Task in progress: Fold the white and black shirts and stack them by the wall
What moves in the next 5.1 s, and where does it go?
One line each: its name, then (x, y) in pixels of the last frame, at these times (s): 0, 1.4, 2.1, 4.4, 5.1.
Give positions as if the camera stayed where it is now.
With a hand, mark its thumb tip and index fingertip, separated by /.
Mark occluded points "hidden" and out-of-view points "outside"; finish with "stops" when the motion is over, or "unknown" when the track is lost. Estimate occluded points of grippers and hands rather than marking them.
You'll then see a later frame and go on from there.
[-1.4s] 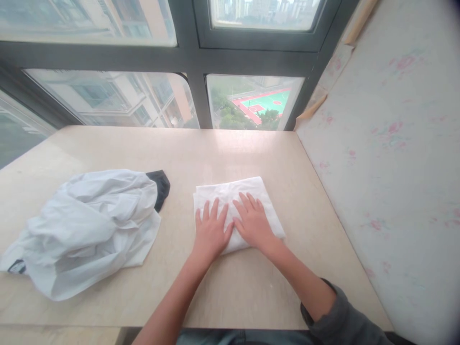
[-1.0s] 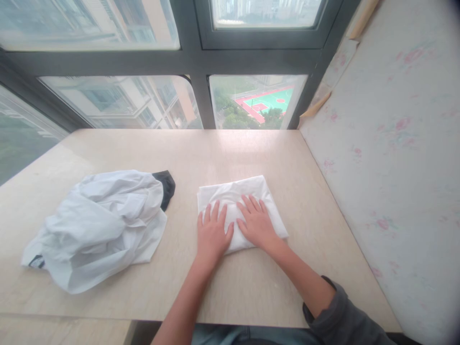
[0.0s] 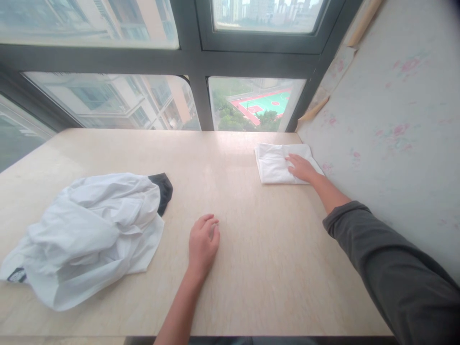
white sleeveless shirt with black slogan: (99, 230) (99, 230) (99, 230) (237, 248) (238, 253)
left hand: (215, 227)/(219, 223) (215, 228)/(219, 224) (213, 229)/(218, 225) (174, 203)/(173, 201) (215, 268)/(214, 260)
right hand: (290, 167)/(286, 159) (234, 256)/(229, 237) (235, 256)/(229, 238) unknown

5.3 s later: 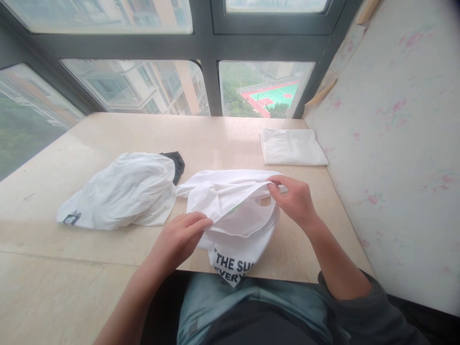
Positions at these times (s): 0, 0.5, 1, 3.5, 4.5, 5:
white sleeveless shirt with black slogan: (236, 218) (237, 223) (236, 224) (224, 191) (219, 185) (218, 186)
left hand: (203, 228)/(213, 226) (199, 207)/(195, 207) (204, 214)/(199, 206) (185, 94)/(179, 101) (171, 181)/(175, 171) (169, 223)/(163, 214)
right hand: (271, 185)/(267, 183) (271, 180)/(268, 179) (276, 188)/(270, 179) (261, 84)/(259, 85) (294, 206)/(301, 200) (269, 203)/(273, 192)

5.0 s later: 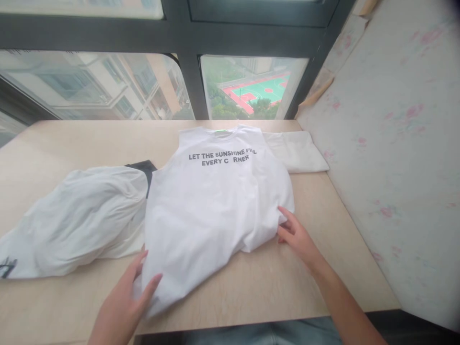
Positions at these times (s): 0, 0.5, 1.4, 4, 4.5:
white sleeveless shirt with black slogan: (214, 206) (223, 225) (228, 190) (233, 214) (230, 218)
left hand: (157, 271)/(148, 254) (115, 285)/(111, 260) (162, 221)/(161, 211) unknown
right hand: (277, 226)/(278, 208) (326, 202)/(325, 195) (299, 191)/(293, 185) (358, 252)/(346, 247) (357, 254)/(350, 242)

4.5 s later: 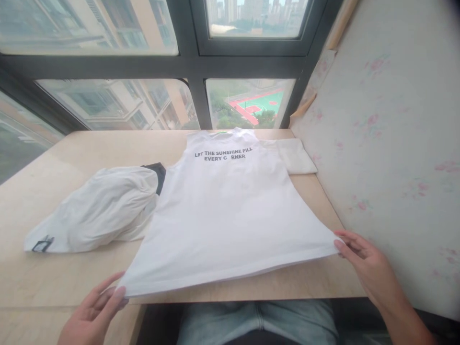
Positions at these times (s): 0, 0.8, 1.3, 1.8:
right hand: (334, 243)/(332, 235) (269, 238)/(268, 219) (274, 238)/(274, 221) (271, 269)/(266, 268)

